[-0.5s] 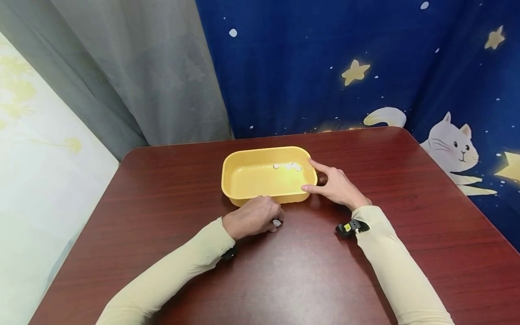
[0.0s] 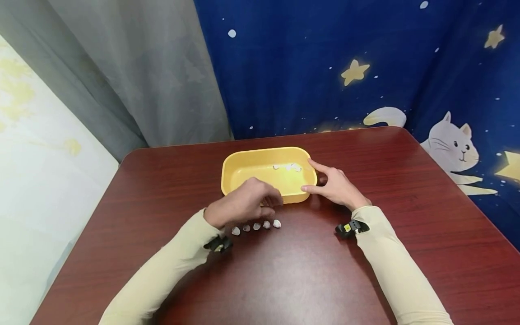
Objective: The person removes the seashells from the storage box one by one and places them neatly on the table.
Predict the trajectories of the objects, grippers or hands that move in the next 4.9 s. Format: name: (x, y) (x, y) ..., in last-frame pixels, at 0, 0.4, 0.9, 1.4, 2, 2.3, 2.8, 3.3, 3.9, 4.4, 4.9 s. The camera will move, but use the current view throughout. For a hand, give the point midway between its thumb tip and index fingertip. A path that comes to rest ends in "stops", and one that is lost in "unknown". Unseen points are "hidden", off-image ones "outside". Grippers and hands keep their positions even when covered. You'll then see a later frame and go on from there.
left hand: (273, 210) (273, 173) (279, 160) (272, 166) (273, 166) (274, 167) (276, 168) (267, 172) (266, 171) (255, 178) (239, 213)

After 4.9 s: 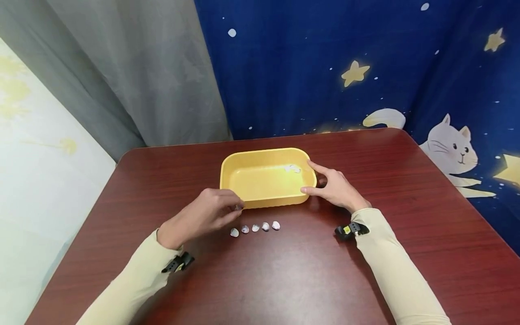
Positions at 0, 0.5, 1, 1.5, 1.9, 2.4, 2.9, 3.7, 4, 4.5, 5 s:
left hand: (238, 214) (226, 243) (225, 254) (229, 251) (233, 246) (232, 244) (226, 244) (251, 188) (265, 172) (279, 160) (281, 167)

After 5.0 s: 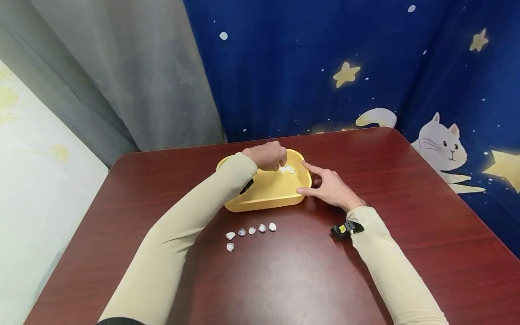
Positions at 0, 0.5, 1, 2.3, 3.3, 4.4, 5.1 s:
small cream seashell: (284, 170) (284, 170) hidden hidden hidden (243, 245) (241, 246)
left hand: (276, 168) (274, 168) (284, 171) (268, 170) (242, 201) (238, 252) (232, 253)

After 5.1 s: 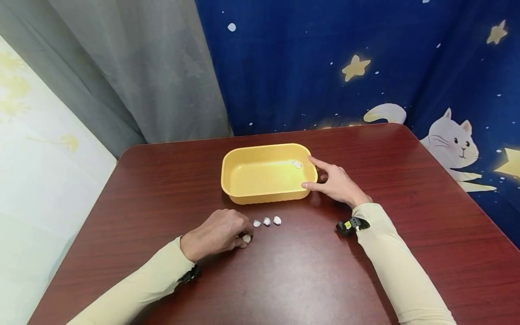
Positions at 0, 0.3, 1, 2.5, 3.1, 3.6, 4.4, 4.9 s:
small ivory seashell: (295, 162) (295, 162) (295, 162) (295, 162) hidden hidden (273, 184) (262, 216)
left hand: (237, 245) (241, 244) (266, 194) (295, 164) (296, 164) (288, 166) (270, 188) (258, 221)

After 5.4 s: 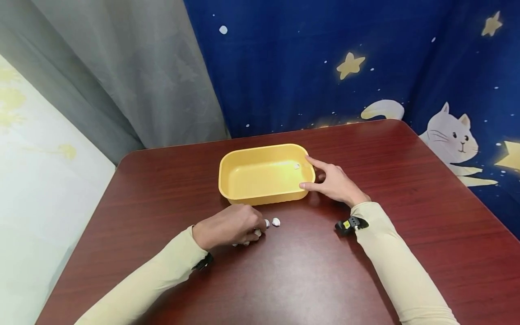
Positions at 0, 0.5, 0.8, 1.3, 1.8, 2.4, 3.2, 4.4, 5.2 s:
left hand: (252, 237) (251, 242) (250, 241) (257, 234) (273, 193) (283, 171) (283, 158) (292, 164) (283, 173)

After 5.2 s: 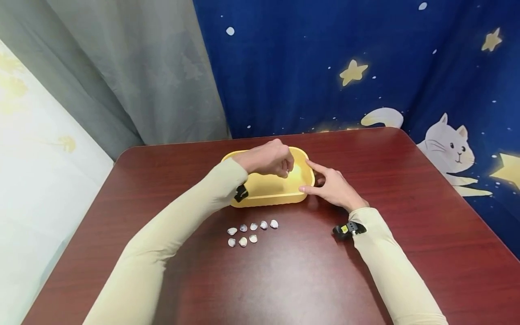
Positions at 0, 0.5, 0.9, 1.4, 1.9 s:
small white seashell: (288, 172) (268, 194) (263, 223) (263, 235) (264, 236)
left hand: (284, 175) (267, 200) (262, 225) (260, 241) (261, 241)

